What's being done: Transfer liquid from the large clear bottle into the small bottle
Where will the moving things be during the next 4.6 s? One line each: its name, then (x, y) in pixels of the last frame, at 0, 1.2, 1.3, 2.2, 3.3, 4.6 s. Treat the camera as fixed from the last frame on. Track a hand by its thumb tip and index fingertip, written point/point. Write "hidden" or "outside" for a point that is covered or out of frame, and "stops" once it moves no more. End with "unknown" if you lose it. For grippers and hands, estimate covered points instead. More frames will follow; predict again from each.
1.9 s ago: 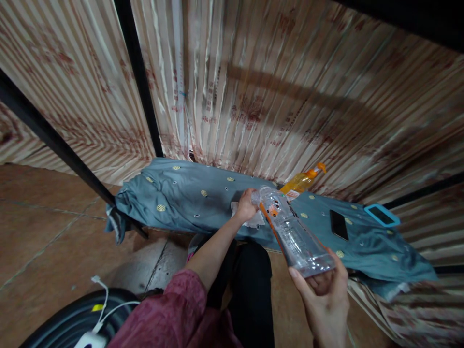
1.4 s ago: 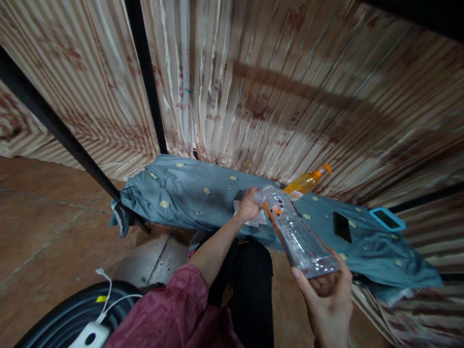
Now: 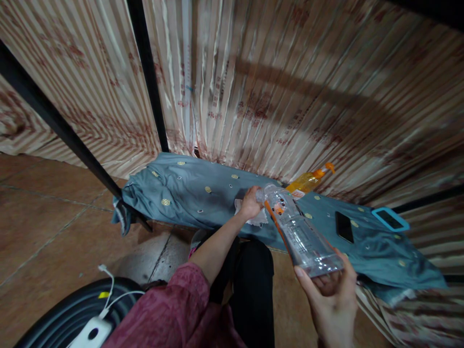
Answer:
large clear plastic bottle with orange label: (297, 231) (295, 229) (296, 229) (298, 232) (308, 235) (309, 235)
right hand: (295, 267)/(333, 248) (294, 263)/(329, 248) (294, 263)/(329, 248) (297, 268)/(332, 249) (307, 267)/(344, 255) (311, 264)/(349, 252)

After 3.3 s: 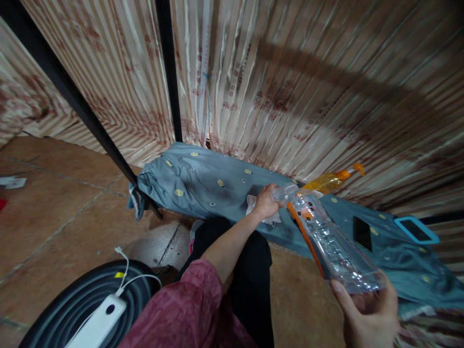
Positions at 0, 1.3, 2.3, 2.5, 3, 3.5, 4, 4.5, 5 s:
right hand: (328, 274)/(369, 265) (336, 272)/(377, 263) stops

